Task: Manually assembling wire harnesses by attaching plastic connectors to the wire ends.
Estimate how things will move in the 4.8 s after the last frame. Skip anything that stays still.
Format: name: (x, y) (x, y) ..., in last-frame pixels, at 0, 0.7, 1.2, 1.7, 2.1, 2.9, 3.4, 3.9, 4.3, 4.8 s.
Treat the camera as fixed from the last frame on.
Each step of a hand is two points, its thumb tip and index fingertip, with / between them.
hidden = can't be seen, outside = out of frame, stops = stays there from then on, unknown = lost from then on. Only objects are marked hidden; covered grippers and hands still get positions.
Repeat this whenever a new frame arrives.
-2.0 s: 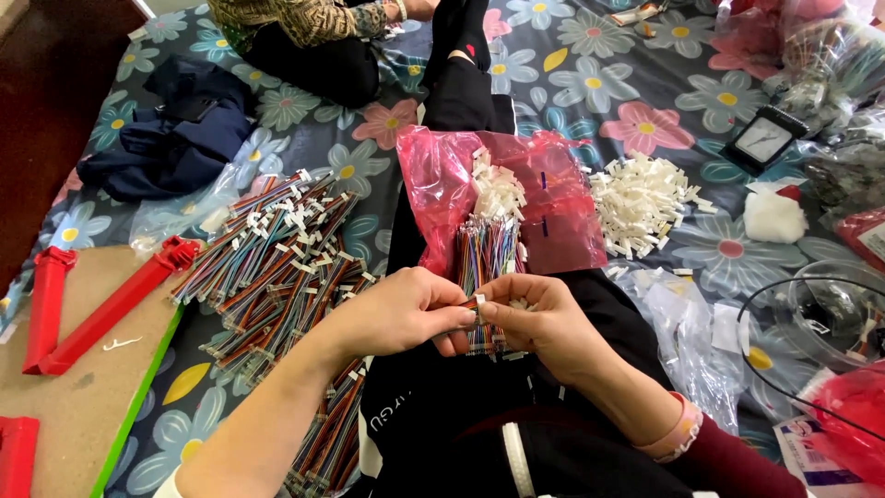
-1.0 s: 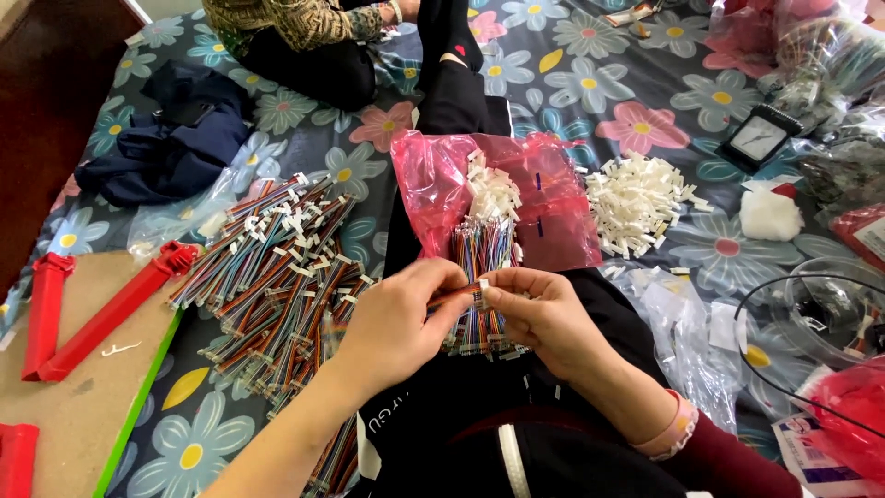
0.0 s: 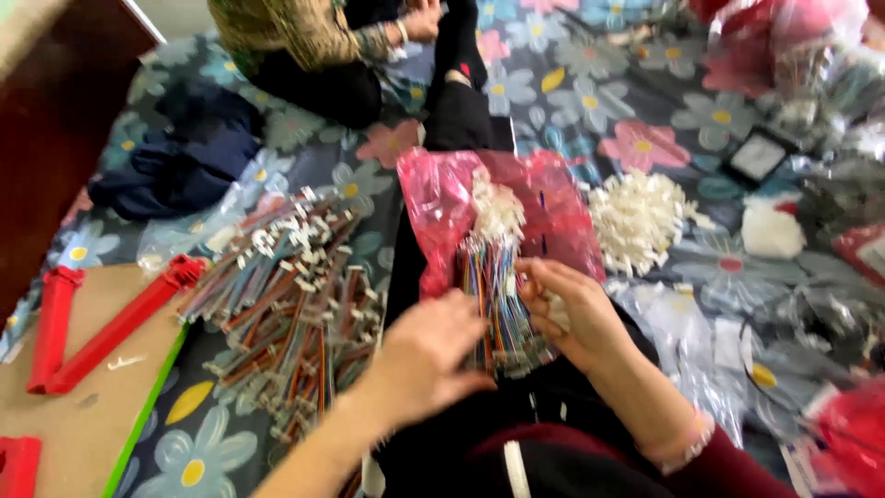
multicolored wire harness: hidden (495, 269) (456, 292) (469, 261) (438, 271) (426, 287) (450, 361) (455, 367) (452, 361) (470, 336)
left hand: (490, 387)/(483, 325) (501, 325)/(506, 296) (482, 317)/(514, 321) (482, 312)/(490, 303) (459, 278)/(475, 277) (397, 228)/(413, 219) (492, 308)/(494, 318) (500, 308)/(497, 326) (492, 309)/(493, 320) (494, 302)/(501, 317)
right hand: (533, 268)/(516, 267) (498, 309)/(502, 355) (491, 343)/(485, 369) (475, 326)/(494, 361) (473, 336)/(494, 361) (460, 350)/(486, 376) (487, 267)/(469, 292) (481, 282)/(477, 294) (483, 283)/(471, 305) (491, 278)/(482, 294)

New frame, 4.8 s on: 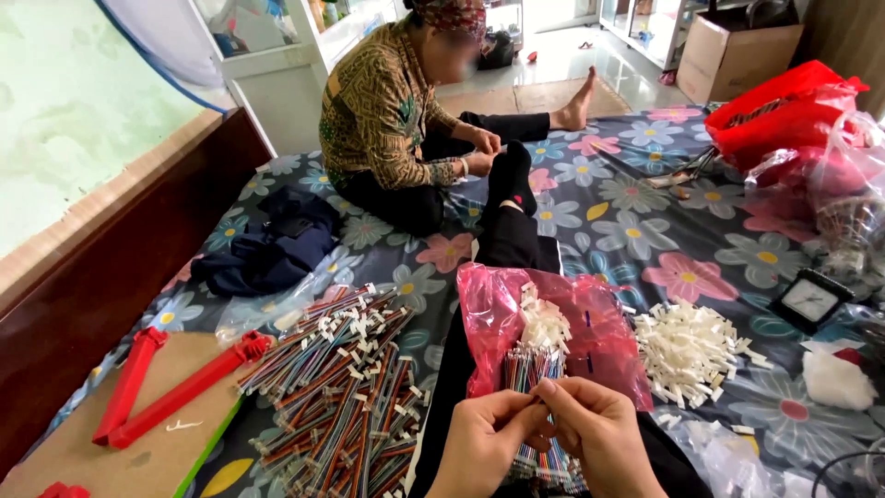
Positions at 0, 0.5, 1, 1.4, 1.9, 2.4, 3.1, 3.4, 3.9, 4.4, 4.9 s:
multicolored wire harness: (523, 440) (493, 440) (492, 460) (495, 464) (506, 474) (474, 469) (470, 466) (467, 464) (464, 462) (487, 440) (499, 441)
left hand: (548, 407)/(554, 423) (515, 392)/(526, 413) (527, 418)/(534, 435) (532, 426)/(540, 434) (541, 438)/(550, 444) (540, 457)/(541, 461) (535, 457)/(533, 464) (532, 456)/(534, 463) (529, 452)/(529, 459) (525, 448)/(524, 467) (514, 447)/(521, 465)
right hand: (544, 384)/(534, 399) (552, 399)/(535, 386) (535, 420)/(524, 401) (535, 410)/(528, 398) (543, 449)/(532, 450) (554, 444)/(546, 437) (552, 445)/(538, 433) (551, 444)/(539, 429) (542, 440)/(537, 428) (542, 435)/(539, 427) (531, 442)/(529, 435)

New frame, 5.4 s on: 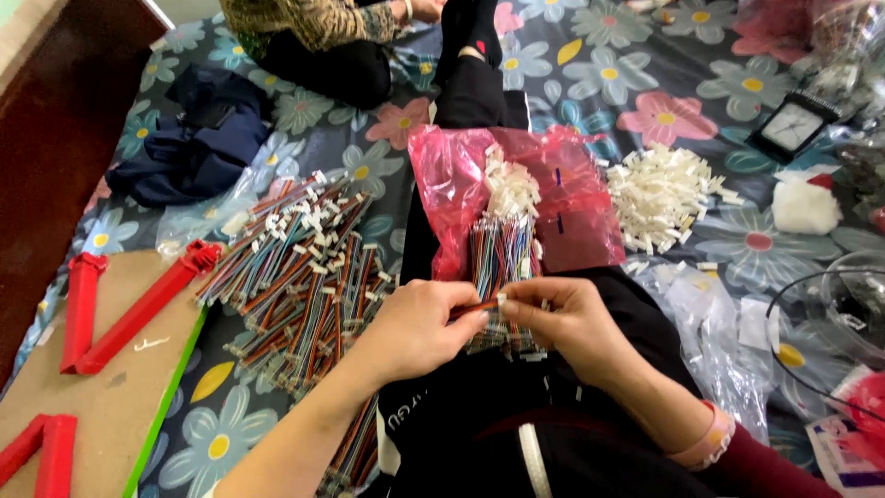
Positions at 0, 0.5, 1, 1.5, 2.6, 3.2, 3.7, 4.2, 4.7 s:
multicolored wire harness: (463, 311) (470, 311) (466, 312) (482, 307) hidden hidden hidden hidden hidden
pink plastic bag: (514, 198) (514, 198) (514, 198) (514, 198) (504, 198) (508, 197) (513, 194) (505, 190) (502, 181)
bundle of multicolored wires: (503, 274) (503, 274) (503, 274) (503, 274) (515, 295) (509, 274) (511, 280) (509, 279) (507, 285)
left hand: (484, 317)/(480, 324) (492, 317)/(490, 327) (486, 316)/(482, 318) (486, 313)/(483, 318) (399, 273)/(396, 250) (441, 264)/(435, 250) (461, 254)/(465, 268) (463, 255)/(467, 275) (484, 259)/(474, 258)
right hand: (503, 308)/(503, 300) (505, 306)/(503, 299) (507, 304)/(504, 300) (512, 304)/(508, 301) (493, 140)/(492, 136) (525, 145)/(520, 139) (569, 207)/(565, 193) (550, 220)/(569, 181) (513, 252)/(507, 227)

